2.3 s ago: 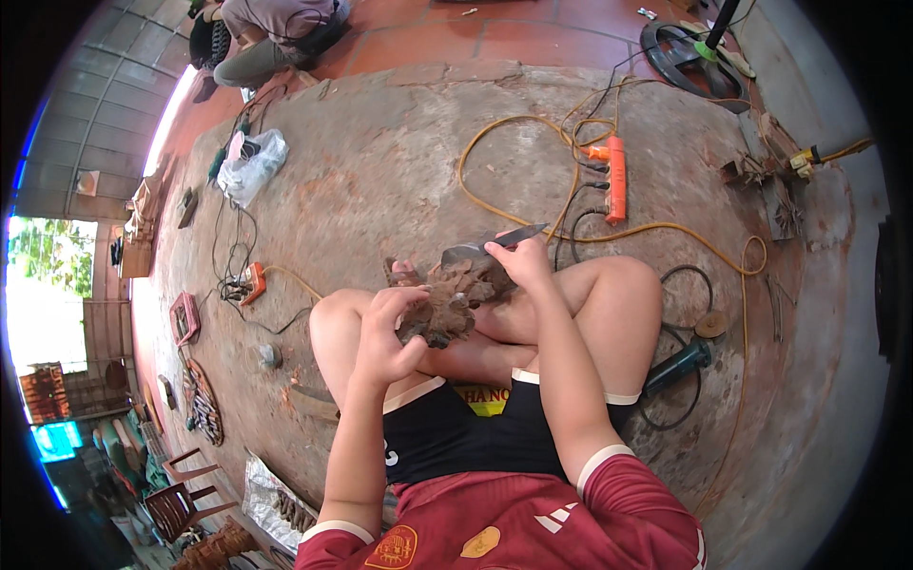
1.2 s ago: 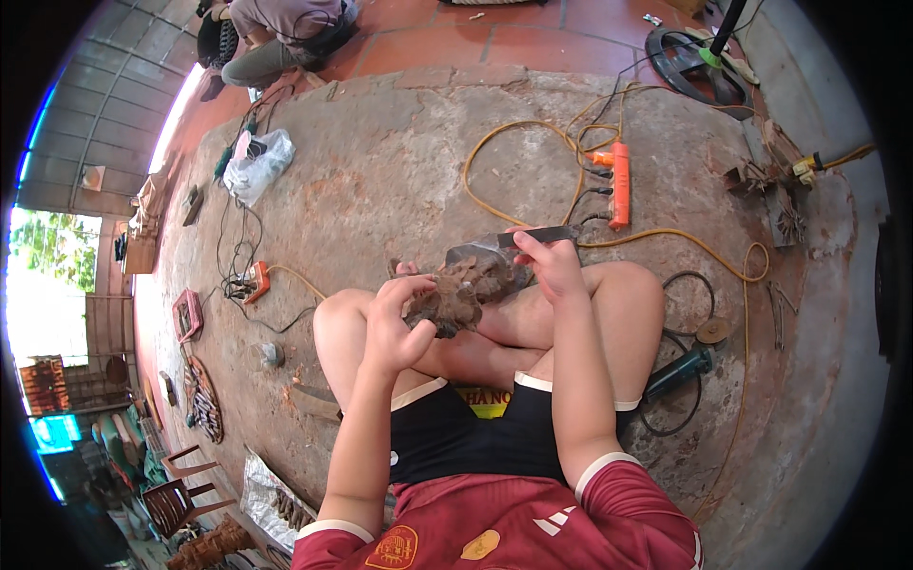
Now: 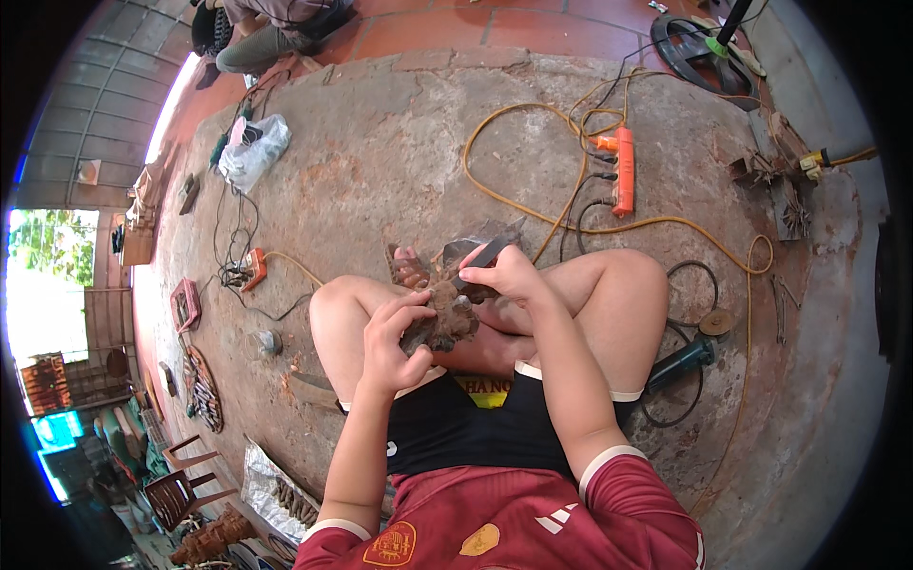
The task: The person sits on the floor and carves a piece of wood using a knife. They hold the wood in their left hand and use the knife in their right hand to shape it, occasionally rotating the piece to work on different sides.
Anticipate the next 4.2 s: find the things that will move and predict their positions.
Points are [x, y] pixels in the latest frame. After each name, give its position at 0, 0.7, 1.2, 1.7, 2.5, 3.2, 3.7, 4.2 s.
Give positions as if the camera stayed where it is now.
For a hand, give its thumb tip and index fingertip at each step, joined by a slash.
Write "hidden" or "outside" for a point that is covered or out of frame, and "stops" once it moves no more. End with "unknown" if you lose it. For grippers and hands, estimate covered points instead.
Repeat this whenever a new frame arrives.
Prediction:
gnarled brown wood carving: [449, 304] [453, 307] [454, 308] [453, 303] [451, 300] [451, 268] [437, 282] [439, 287]
dark flat steel carving knife: [489, 252] [493, 253] [502, 250] [507, 247] [505, 246] [526, 232] [509, 230] [509, 233]
left hand: [421, 348]/[427, 314] [430, 355]/[435, 322] [435, 354]/[439, 322] [428, 353]/[434, 320] [426, 332]/[427, 299] [408, 271]/[385, 269] [379, 300]/[370, 294] [398, 325]/[386, 307]
right hand: [465, 273]/[466, 267] [477, 267]/[479, 264] [480, 272]/[482, 271] [483, 270]/[486, 269] [482, 262]/[486, 260] [495, 238]/[499, 236] [473, 237]/[473, 236] [472, 242]/[473, 241]

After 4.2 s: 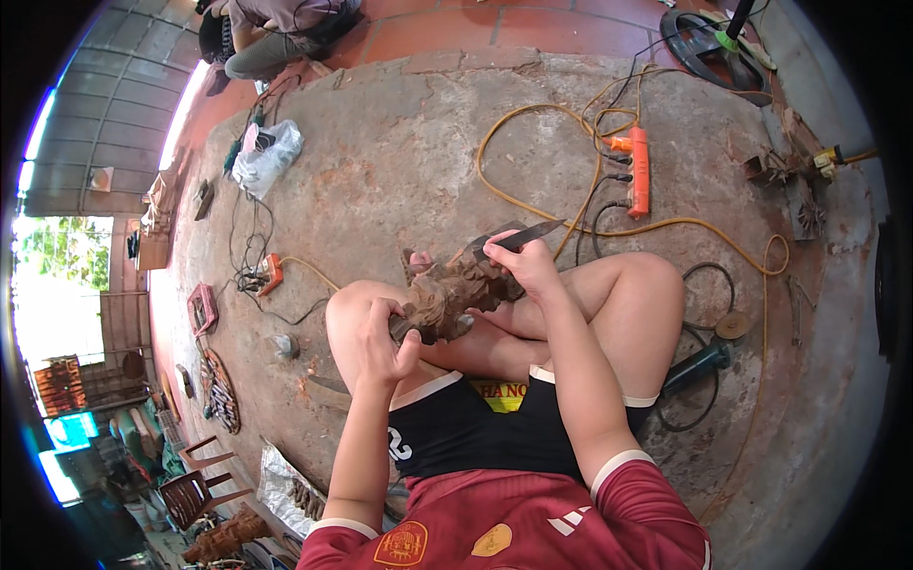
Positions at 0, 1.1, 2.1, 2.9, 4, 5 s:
dark flat steel carving knife: [524, 238] [500, 252] [483, 255] [520, 247] [528, 272] [527, 258]
left hand: [413, 333]/[400, 314] [425, 331]/[408, 317] [457, 327]/[439, 310] [409, 292]/[395, 283] [422, 306]/[403, 296] [424, 295]/[404, 285]
right hand: [486, 247]/[488, 246] [464, 265]/[470, 263] [448, 273]/[455, 268] [482, 252]/[485, 253] [488, 282]/[490, 271] [485, 273]/[487, 271]

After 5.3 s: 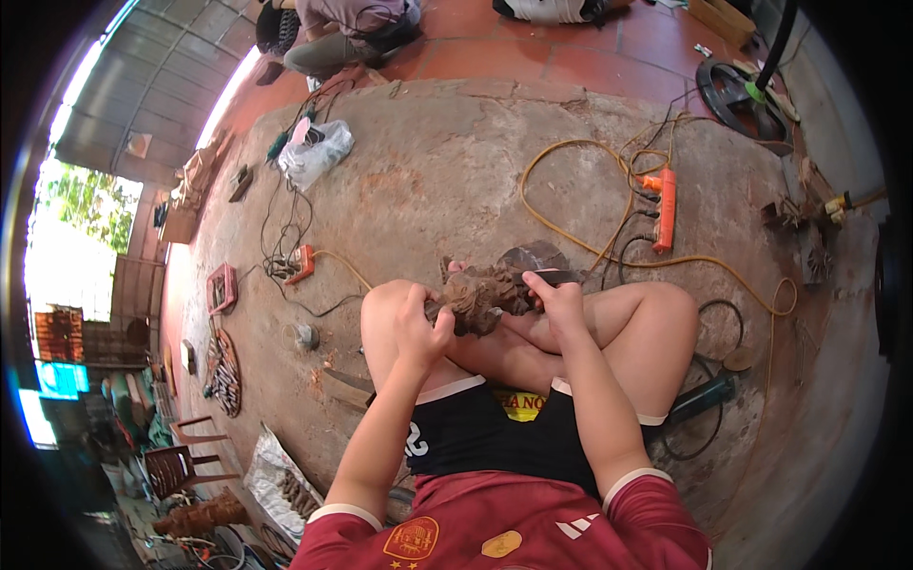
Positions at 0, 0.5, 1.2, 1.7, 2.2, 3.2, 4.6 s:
gnarled brown wood carving: [482, 295] [472, 300] [478, 298] [477, 297] [479, 295] [482, 278] [492, 277]
dark flat steel carving knife: [556, 278] [521, 279] [539, 267] [529, 272] [526, 271] [535, 314] [548, 305]
left hand: [444, 308]/[435, 299] [436, 311]/[429, 304] [441, 310]/[432, 302] [439, 310]/[432, 303] [441, 305]/[434, 298] [440, 277]/[428, 275] [448, 270]/[437, 269]
right hand: [523, 276]/[526, 281] [504, 282]/[507, 282] [512, 273]/[517, 272] [503, 277]/[507, 278] [498, 281]/[501, 279] [502, 305]/[517, 317] [510, 300]/[524, 313]

